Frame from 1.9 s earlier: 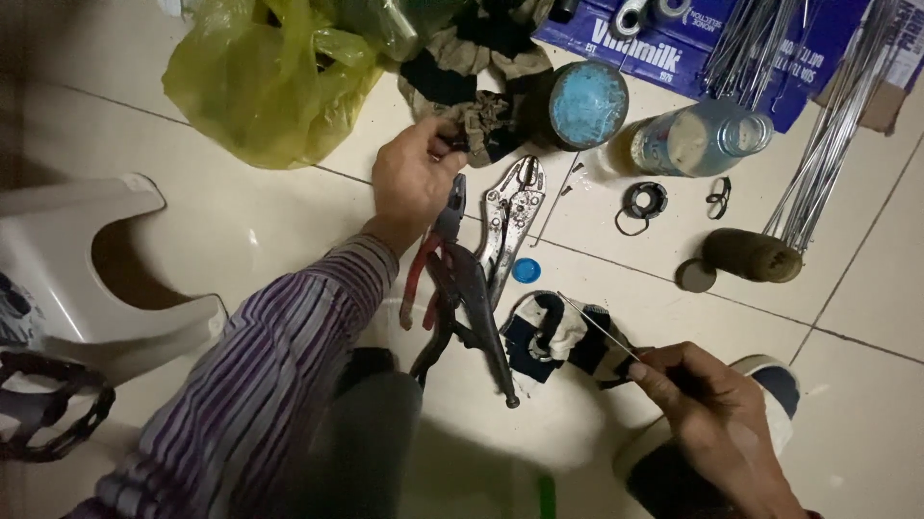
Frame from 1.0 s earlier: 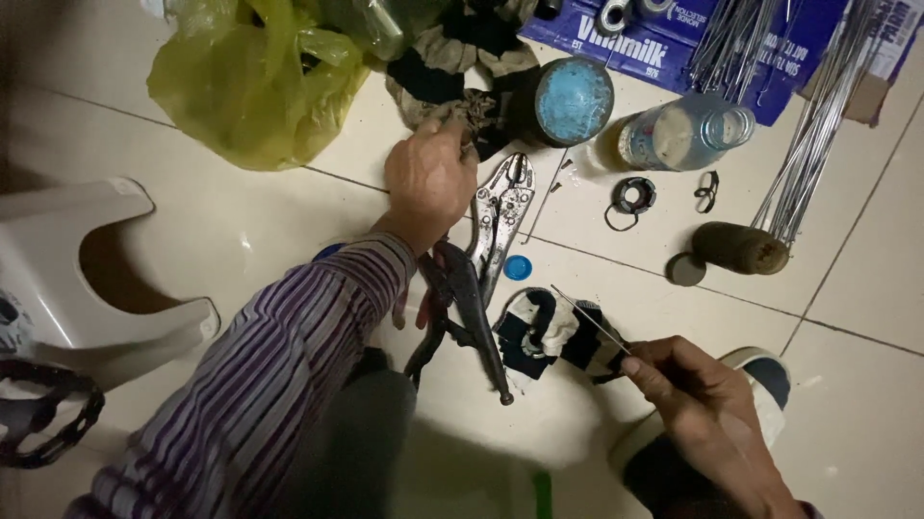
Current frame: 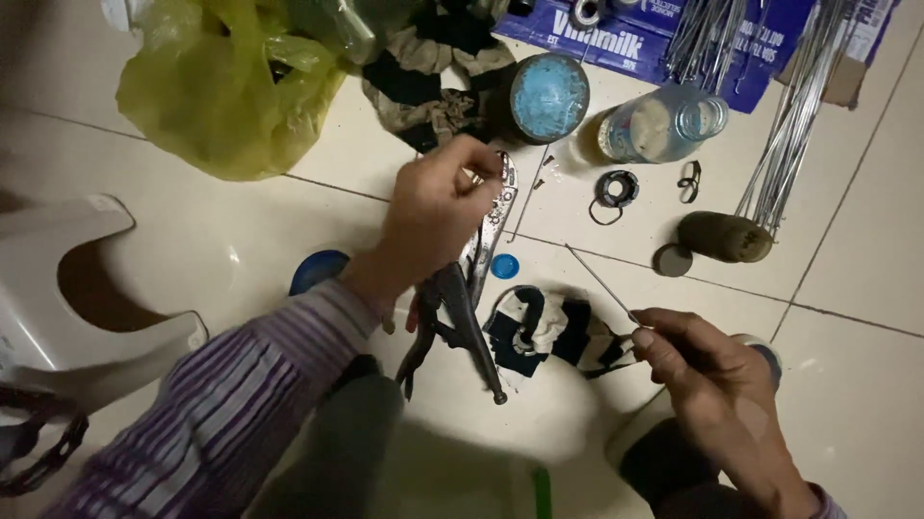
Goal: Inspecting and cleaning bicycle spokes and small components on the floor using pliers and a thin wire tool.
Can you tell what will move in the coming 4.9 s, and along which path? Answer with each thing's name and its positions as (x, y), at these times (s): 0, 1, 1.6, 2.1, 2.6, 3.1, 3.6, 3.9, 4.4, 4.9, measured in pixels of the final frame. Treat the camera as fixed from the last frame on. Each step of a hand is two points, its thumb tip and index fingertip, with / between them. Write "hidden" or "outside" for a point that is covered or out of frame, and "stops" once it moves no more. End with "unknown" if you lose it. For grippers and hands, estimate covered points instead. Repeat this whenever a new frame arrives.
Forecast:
thin steel bicycle spoke: (615, 298) (610, 293) (608, 299) (612, 309) (607, 311) (604, 328) (584, 317) (586, 324) (583, 320) (593, 326)
small spoke nipple: (478, 177) (551, 242) hidden hidden hidden hidden hidden hidden hidden hidden
left hand: (493, 188)/(498, 177) (538, 247)/(553, 239) (532, 256)/(550, 252) (537, 276)/(551, 273) (538, 280)/(556, 266) (543, 289)/(566, 272) (531, 286)/(532, 298) (531, 287)/(529, 293) (537, 280)/(517, 309) (542, 290)/(523, 318)
right hand: (642, 348)/(634, 320) (638, 338)/(631, 315) (637, 341)/(630, 319) (659, 346)/(640, 325) (651, 347)/(635, 325) (639, 359)/(606, 347) (649, 357)/(608, 325) (625, 364)/(602, 338) (641, 368)/(607, 337) (624, 362)/(604, 341)

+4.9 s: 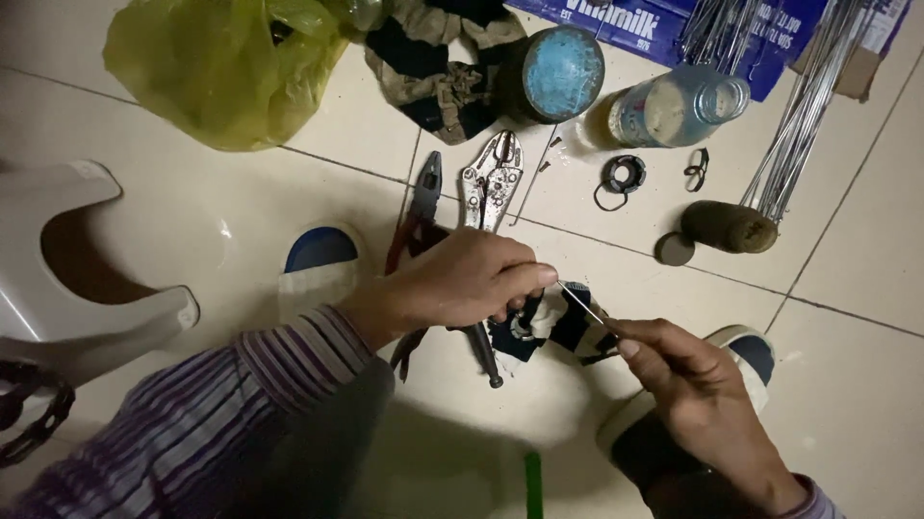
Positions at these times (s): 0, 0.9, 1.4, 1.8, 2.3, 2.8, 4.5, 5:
thin steel bicycle spoke: (595, 319) (591, 324) (592, 339) (594, 332) (631, 300) (716, 288) hidden (884, 95)
left hand: (546, 280)/(524, 308) (541, 281)/(533, 297) (537, 289)/(549, 291) (543, 284)/(532, 305) (548, 260)/(529, 306) (586, 231)/(576, 282) (530, 273)/(535, 291) (521, 270)/(528, 290)
right hand: (623, 355)/(603, 333) (620, 357)/(597, 337) (627, 367)/(604, 353) (619, 365)/(594, 350) (698, 337)/(667, 312) (806, 330)/(772, 321) (736, 72)/(730, 94) outside

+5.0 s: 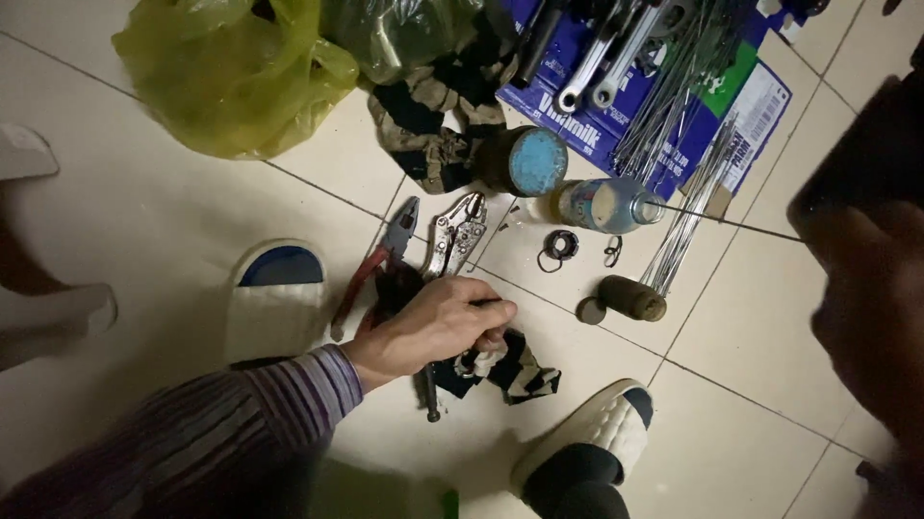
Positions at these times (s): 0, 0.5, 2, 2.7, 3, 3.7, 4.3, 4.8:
thin steel bicycle spoke: (758, 231) (752, 315) (565, 365) (559, 371) (556, 361) (548, 372) (536, 379) (532, 380)
left hand: (507, 314)/(508, 332) (552, 272)/(554, 252) (510, 320)/(515, 320) (504, 325)/(511, 327) (509, 316)/(487, 350) (504, 327)/(494, 341) (504, 332)/(497, 343) (494, 328)/(484, 335)
right hand: (827, 275)/(804, 219) (826, 381)/(826, 356) (590, 396)/(572, 378) (583, 403)/(564, 383) (599, 405)/(577, 376) (576, 411)/(558, 390) (560, 416)/(545, 394) (555, 410)/(533, 398)

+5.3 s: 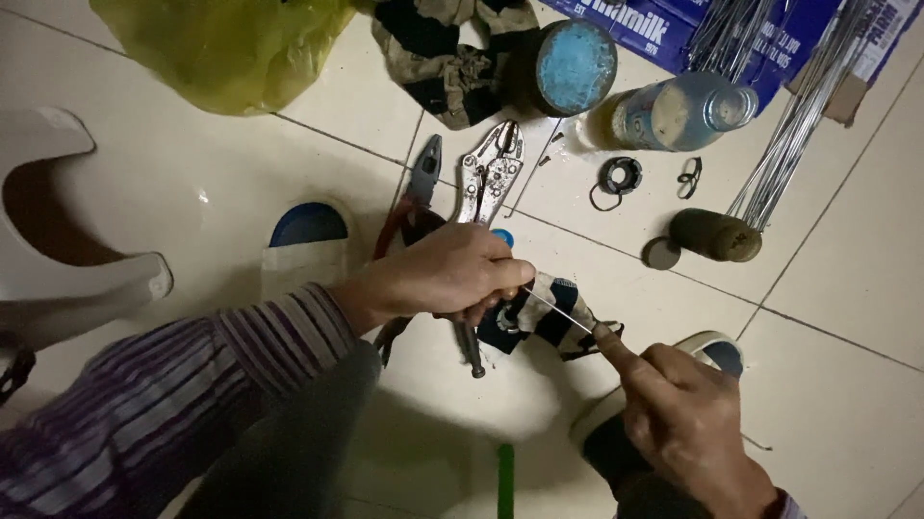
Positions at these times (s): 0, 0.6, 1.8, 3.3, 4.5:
thin steel bicycle spoke: (575, 321) (585, 323) (611, 302) (608, 298) (581, 259)
small spoke nipple: hidden hidden (578, 242) (578, 239) (549, 194)
left hand: (522, 279)/(497, 305) (536, 269)/(523, 289) (536, 269)/(539, 237) (405, 35)/(380, 13) (333, 27)/(398, 81)
right hand: (633, 377)/(601, 338) (612, 364)/(594, 337) (618, 340)/(610, 322) (618, 339)/(613, 326) (599, 299)/(584, 289)

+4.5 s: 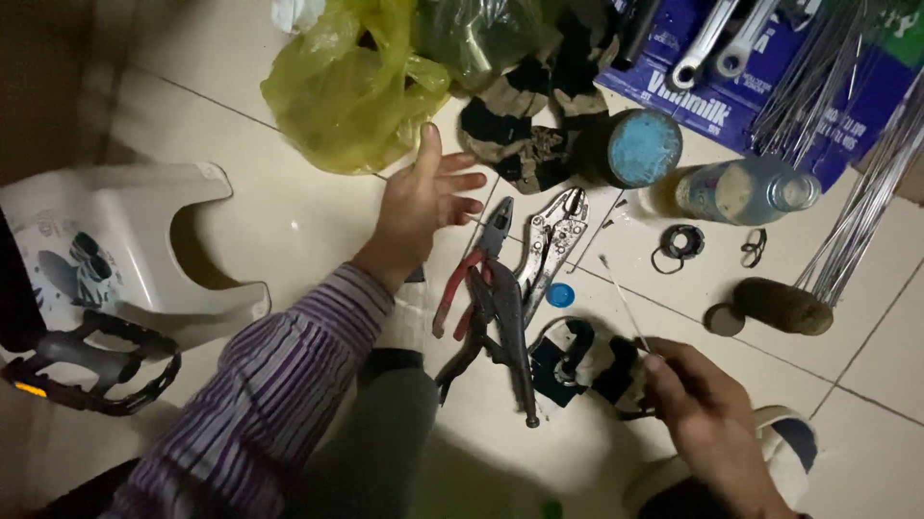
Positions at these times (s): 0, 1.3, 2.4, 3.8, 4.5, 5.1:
thin steel bicycle spoke: (635, 324) (440, 157) (678, 319) (634, 340) (655, 340) (655, 340)
small spoke nipple: (603, 261) hidden hidden hidden (685, 375) (685, 375)
dark locking pliers: (502, 317) (502, 317) (502, 317) (513, 327) (530, 356) (598, 331)
dirty black and tan striped rag: (528, 123) (543, 103) (513, 127) stops
left hand: (426, 130)/(471, 164) (435, 175)/(438, 171) (635, 321)/(638, 314) (491, 349)/(477, 332) (541, 373)/(489, 374) (646, 431)/(605, 359)
right hand: (653, 366)/(638, 353) (490, 164)/(488, 154) (710, 334)/(710, 325) (711, 405)/(692, 409) (606, 380)/(610, 370) (613, 337)/(595, 359)

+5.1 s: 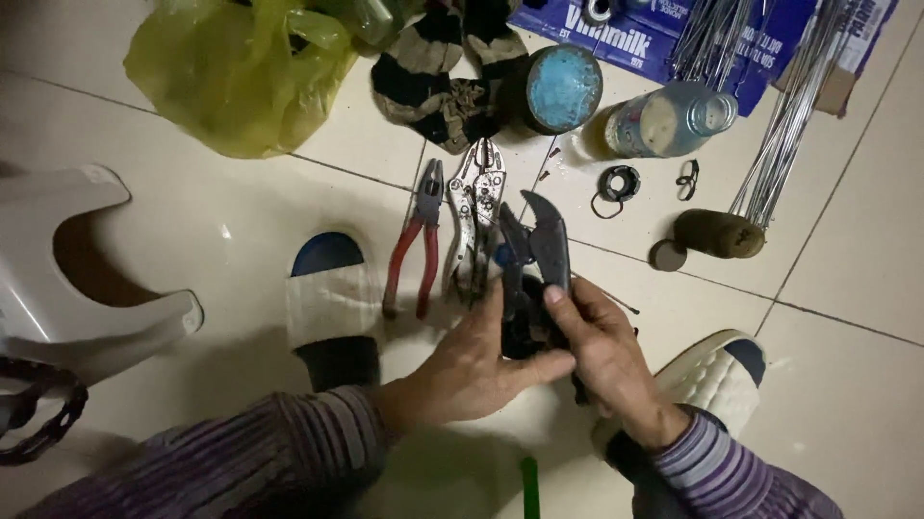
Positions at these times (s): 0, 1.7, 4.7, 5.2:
dark locking pliers: (540, 274) (552, 258) hidden (469, 231)
left hand: (587, 361)/(548, 300) (562, 303)/(558, 263) unknown
right hand: (554, 277)/(541, 303) (530, 335)/(538, 266) outside/(747, 8) outside/(807, 1)

